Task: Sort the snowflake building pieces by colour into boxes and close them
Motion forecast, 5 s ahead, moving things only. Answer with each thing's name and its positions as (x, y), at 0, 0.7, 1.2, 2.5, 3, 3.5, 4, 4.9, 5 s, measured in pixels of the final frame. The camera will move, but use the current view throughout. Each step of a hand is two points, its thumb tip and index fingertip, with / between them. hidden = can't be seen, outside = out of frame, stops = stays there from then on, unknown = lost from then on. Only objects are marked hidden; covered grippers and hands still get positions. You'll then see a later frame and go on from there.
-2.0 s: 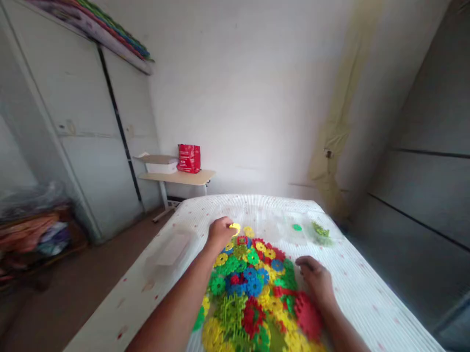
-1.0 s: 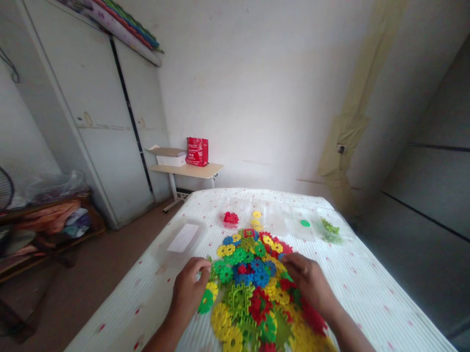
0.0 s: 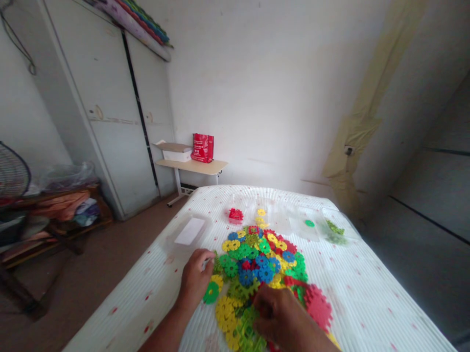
lime green square lattice piece: (248, 325) (245, 322) (295, 265) (323, 265) (325, 263) (322, 264) (322, 262) (330, 222) (329, 222)
right hand: (265, 326)/(262, 320) (260, 336)/(250, 318) (302, 266)/(298, 262) (333, 280)/(320, 256) (329, 271)/(326, 254) (321, 269)/(328, 261) (325, 271)/(327, 261) (329, 224)/(333, 220) (328, 223)/(333, 220)

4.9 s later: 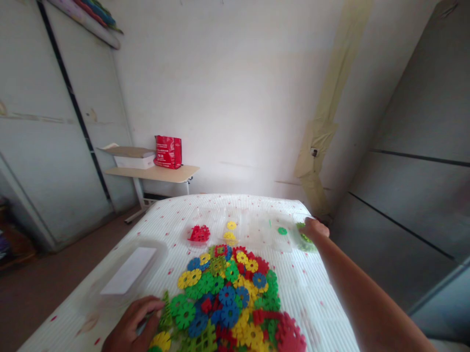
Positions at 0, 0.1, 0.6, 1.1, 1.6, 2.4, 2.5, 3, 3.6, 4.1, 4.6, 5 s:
lime green square lattice piece: (166, 310) (166, 310) (166, 310) (166, 310) (160, 313) (166, 317) (165, 317) (178, 313) (206, 293) (202, 335) (199, 339) (196, 336)
lime green square lattice piece: (200, 341) (200, 341) (200, 341) (200, 341) (200, 341) (200, 341) (200, 341) (200, 341) (200, 341) (200, 341) (200, 341) (191, 349)
right hand: (301, 230)/(305, 225) (300, 230)/(304, 225) (311, 228)/(310, 228) (290, 279)/(288, 277) (293, 274)/(292, 273) (294, 277)/(288, 274) (294, 277)/(288, 275) (294, 279)/(288, 276) (213, 308)/(212, 306) (219, 335)/(206, 329) outside/(205, 329) (209, 350)/(202, 315)

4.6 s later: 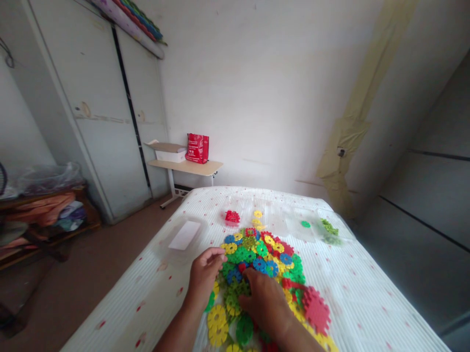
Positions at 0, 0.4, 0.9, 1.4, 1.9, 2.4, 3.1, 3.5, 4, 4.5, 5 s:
lime green square lattice piece: (239, 289) (236, 288) (247, 274) (259, 262) (327, 227) stops
lime green square lattice piece: (234, 298) (233, 296) (247, 285) (256, 269) stops
left hand: (224, 256)/(224, 253) (229, 259)/(232, 257) (228, 261)/(233, 259) (229, 262)/(233, 260) (230, 261)/(231, 259) (229, 261)/(229, 259) (223, 257)/(226, 256) (217, 255)/(221, 253) (221, 261)/(228, 254) (231, 268)/(242, 251) (228, 265)/(235, 257)
right hand: (249, 297)/(244, 283) (249, 296)/(241, 273) (262, 279)/(253, 268) (272, 269)/(267, 260) (329, 228)/(330, 224) (340, 222)/(341, 221) (299, 230)/(293, 227) (276, 250)/(269, 252) (283, 248)/(276, 249) (311, 244)/(306, 242) (304, 246)/(297, 245)

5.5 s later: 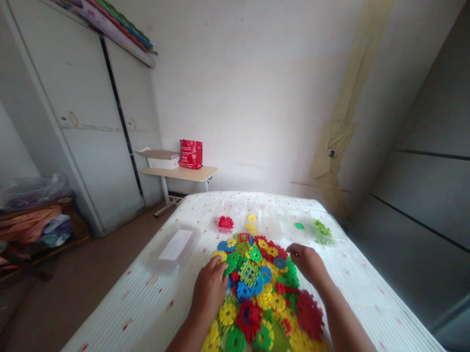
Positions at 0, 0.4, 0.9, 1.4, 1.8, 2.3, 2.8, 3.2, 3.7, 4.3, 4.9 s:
green round snowflake piece: (229, 268) (230, 266) (230, 265) (229, 269) (233, 267) (239, 273) (254, 262) (306, 230) (298, 229) stops
green round snowflake piece: (291, 264) (290, 261) (289, 262) (290, 261) (257, 265) (244, 276) (256, 266) (308, 232) (294, 237) stops
left hand: (221, 275)/(227, 268) (221, 272)/(228, 266) (221, 270)/(228, 265) (221, 268)/(226, 263) (228, 268)/(228, 266) (238, 274)/(237, 271) (231, 269)/(233, 266) (219, 268)/(223, 265) stops
right hand: (295, 256)/(286, 255) (291, 264)/(288, 258) (293, 267)/(293, 263) (297, 261)/(294, 258) (264, 266)/(262, 260) (248, 281)/(246, 275) (264, 268)/(264, 262) (311, 235)/(311, 232) (306, 237)/(303, 235) (282, 251)/(275, 242) (278, 254)/(271, 254)

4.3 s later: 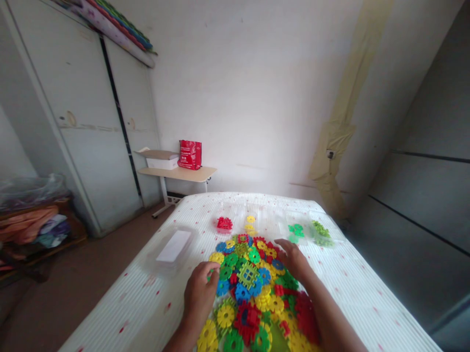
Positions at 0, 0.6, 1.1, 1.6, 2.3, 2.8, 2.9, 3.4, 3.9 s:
red solid square piece: (278, 252) hidden hidden (286, 259) (276, 259) (278, 263) (285, 258) (304, 314) (307, 312)
right hand: (281, 252)/(273, 243) (277, 255)/(269, 255) (285, 253)/(275, 251) (287, 263)/(278, 252) (282, 260)/(276, 253) (283, 262)/(276, 253) (289, 259)/(281, 249) (320, 323)/(307, 318) (314, 324)/(305, 305)

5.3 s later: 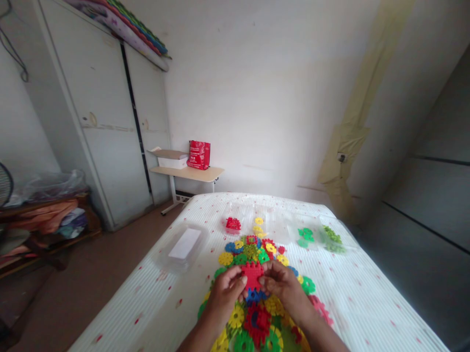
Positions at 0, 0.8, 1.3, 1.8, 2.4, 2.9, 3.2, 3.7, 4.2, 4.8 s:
red solid square piece: (253, 276) (231, 217) (235, 224) stops
red solid square piece: (253, 279) (232, 220) (236, 226) stops
red square lattice piece: (320, 310) (320, 310) (320, 310) (320, 310) (319, 314) (323, 303) (319, 287) (274, 313) (255, 323) (263, 284)
red square lattice piece: (257, 323) (257, 323) (257, 323) (257, 323) (257, 323) (257, 323) (257, 323) (257, 323) (253, 331) (260, 290)
left hand: (248, 276)/(250, 275) (226, 216)/(229, 210) (237, 217)/(234, 214) (237, 249)/(241, 249) (224, 286)/(228, 284) stops
right hand: (262, 279)/(263, 278) (307, 280)/(304, 279) (307, 280)/(304, 280) (321, 279)/(318, 284) (324, 315)/(318, 306) (321, 302)/(324, 296) (318, 284)/(325, 286) (279, 314)/(275, 299) (257, 342)/(256, 318) (262, 292)/(267, 285)

